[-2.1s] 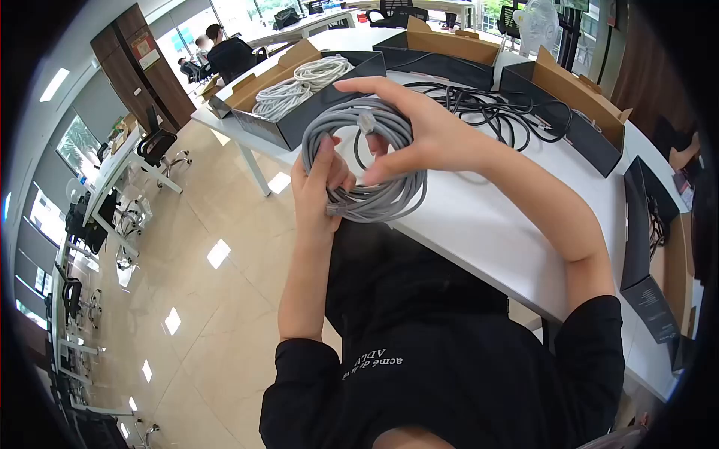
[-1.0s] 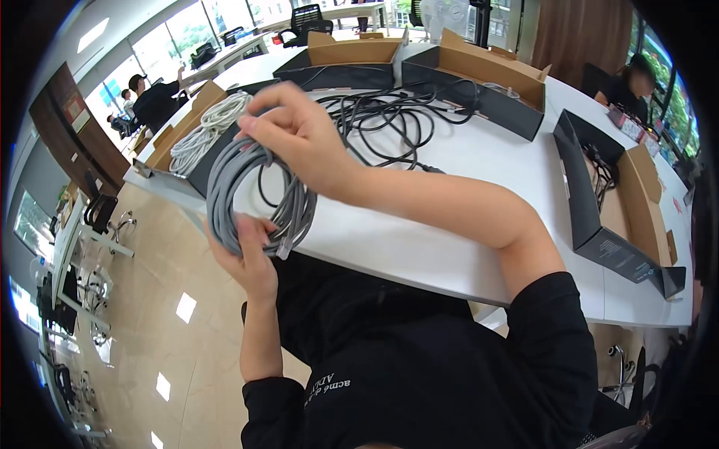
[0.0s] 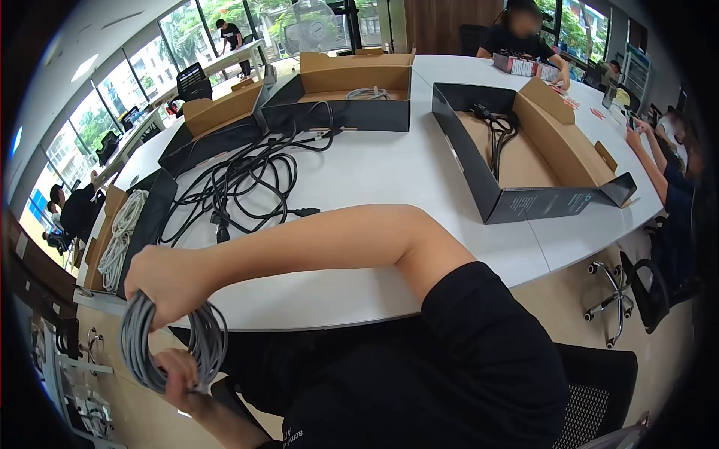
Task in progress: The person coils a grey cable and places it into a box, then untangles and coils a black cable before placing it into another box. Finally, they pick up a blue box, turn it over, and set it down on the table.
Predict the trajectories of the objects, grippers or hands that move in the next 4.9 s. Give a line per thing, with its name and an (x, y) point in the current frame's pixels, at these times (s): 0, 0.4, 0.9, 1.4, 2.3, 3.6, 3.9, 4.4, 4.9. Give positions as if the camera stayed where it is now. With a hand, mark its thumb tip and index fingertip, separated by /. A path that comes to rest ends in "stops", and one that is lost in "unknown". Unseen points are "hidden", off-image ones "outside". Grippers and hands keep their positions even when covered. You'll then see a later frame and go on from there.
coiled grey network cable: (172, 340) (184, 385) (132, 342) (122, 342) (155, 165) (299, 105) (297, 108) (291, 114) (291, 114)
black power cable: (253, 180) (253, 180) (253, 180) (253, 180) (253, 180) (253, 180) (253, 180) (253, 180) (241, 222)
left hand: (174, 370)/(175, 362) (159, 386)/(143, 351) (130, 343)/(130, 332) (115, 345)/(119, 337) (134, 308)/(153, 282) (181, 295)/(188, 284) (181, 295)/(188, 284) (197, 296)/(196, 285) (224, 300)/(204, 272)
right hand: (157, 329)/(155, 310) (214, 404)/(209, 388) (166, 322)/(131, 264) (143, 311)/(147, 297) (183, 129)/(184, 135) (307, 105)/(321, 109) (282, 107)/(299, 104) (244, 119)/(257, 99) (233, 201)/(230, 199)

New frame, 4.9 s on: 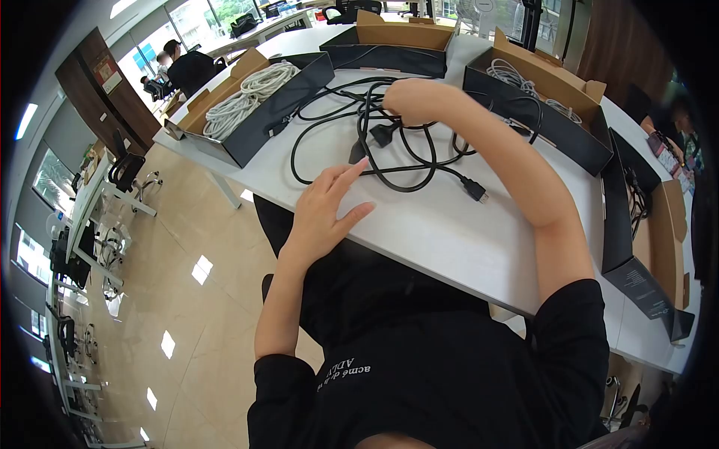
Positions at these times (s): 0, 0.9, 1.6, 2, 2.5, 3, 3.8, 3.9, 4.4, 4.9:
black power cable: (407, 140) (495, 133) (522, 96) (453, 68) (432, 86) (429, 103) (446, 136) (454, 139) (480, 103) (492, 114)
left hand: (371, 204)/(363, 165) (323, 190)/(311, 178) (384, 35)/(396, 44) (311, 62)/(328, 60) (341, 42)/(360, 38) (340, 60)/(344, 50) (348, 73)/(342, 68) (344, 73)/(339, 67) (351, 64)/(345, 73) (402, 58)/(398, 53)

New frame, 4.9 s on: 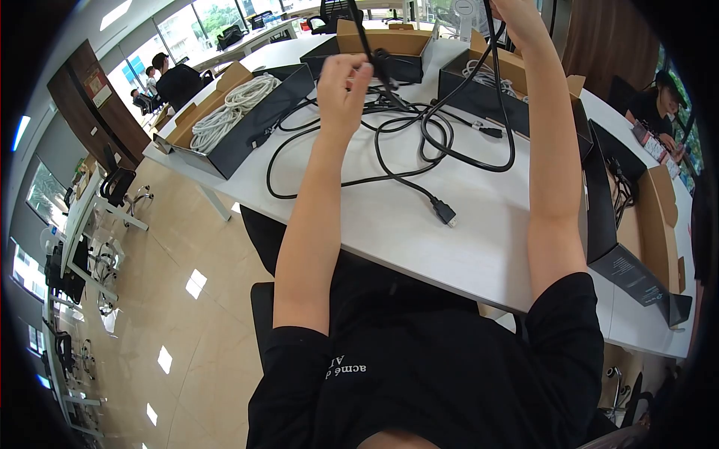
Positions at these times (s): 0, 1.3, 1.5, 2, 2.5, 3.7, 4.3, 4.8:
black power cable: (449, 112) (456, 118) (444, 118) (423, 120) (350, 61) (305, 309) (316, 324) (267, 89)
left hand: (370, 66)/(367, 62) (315, 59)/(342, 63) (347, 55)/(370, 62) (338, 53)/(358, 57) (66, 177)/(97, 158) (104, 390)/(117, 344) outside/(191, 404) (78, 389)/(105, 379)
right hand: outside (479, 1)/(496, 16) (418, 29)/(423, 22) (368, 64)/(343, 39) outside (265, 282)/(207, 166) (286, 307)/(213, 246) (335, 15)/(335, 8)

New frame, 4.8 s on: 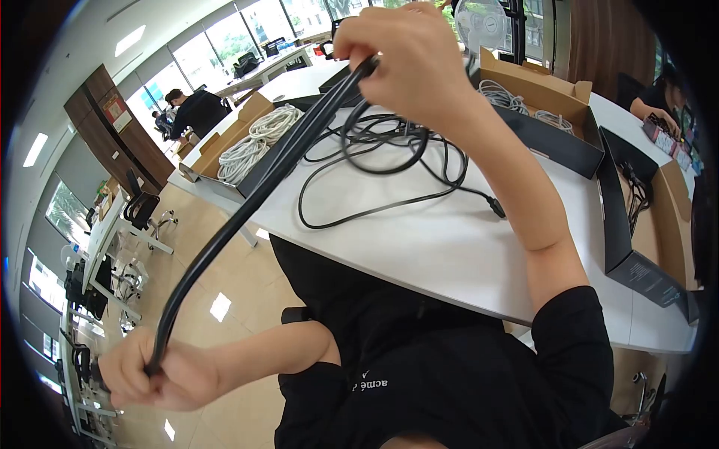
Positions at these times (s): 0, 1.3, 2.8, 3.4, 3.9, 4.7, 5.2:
black power cable: (303, 140) (338, 154) (403, 184) (353, 179) (375, 141) (421, 175) (419, 172)
left hand: (113, 402)/(142, 393) (137, 427)/(153, 416) (150, 344)/(156, 343) (151, 381)/(152, 367) (159, 294)/(171, 290) (205, 245)/(213, 250) (203, 253)/(206, 248)
right hand: (354, 60)/(354, 53) (459, 36)/(464, 8) (620, 64)/(547, 0) outside (612, 11)/(602, 13) unknown

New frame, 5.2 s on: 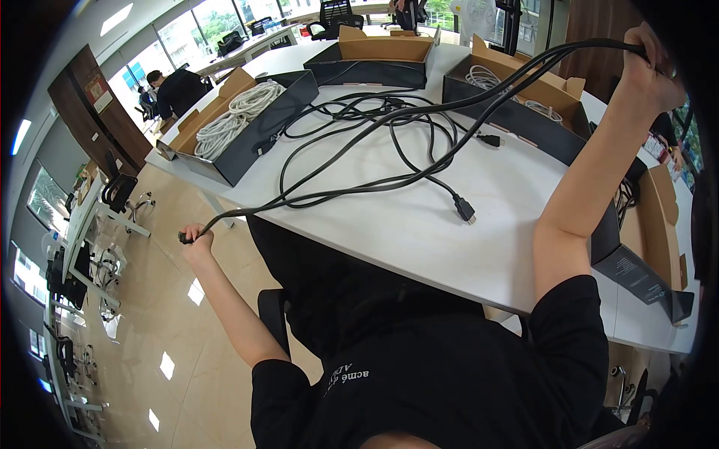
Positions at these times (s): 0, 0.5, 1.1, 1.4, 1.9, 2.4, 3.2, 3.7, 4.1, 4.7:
black power cable: (410, 146) (407, 151) (405, 187) (418, 280) (410, 328) (375, 316) (356, 315) (363, 314) (277, 312) (216, 334)
left hand: (178, 234)/(181, 228) (178, 224)/(176, 218) (137, 249)/(142, 244) (156, 237)/(159, 238) (125, 233)/(135, 243) (180, 209)/(203, 210) (292, 234)/(282, 198) (267, 225)/(259, 216) (125, 296)/(136, 302) (107, 331)/(115, 332)

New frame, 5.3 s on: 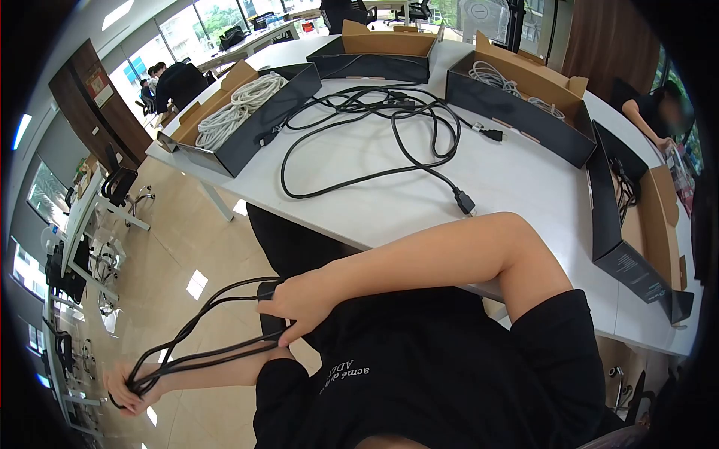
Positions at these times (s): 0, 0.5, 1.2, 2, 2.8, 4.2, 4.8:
black power cable: (208, 335) (241, 283) (194, 319) (211, 219) (218, 179) (185, 258) hidden
left hand: (120, 411)/(119, 395) (159, 283)/(163, 253) (119, 400)/(115, 375) (185, 296)/(181, 231) (214, 258)/(211, 222) (124, 305)/(143, 284) unknown
right hand: (287, 342)/(269, 309) (260, 331)/(213, 264) (270, 301)/(261, 297) (248, 122)/(261, 117) (259, 146)/(226, 123) (238, 296)/(230, 269) unknown

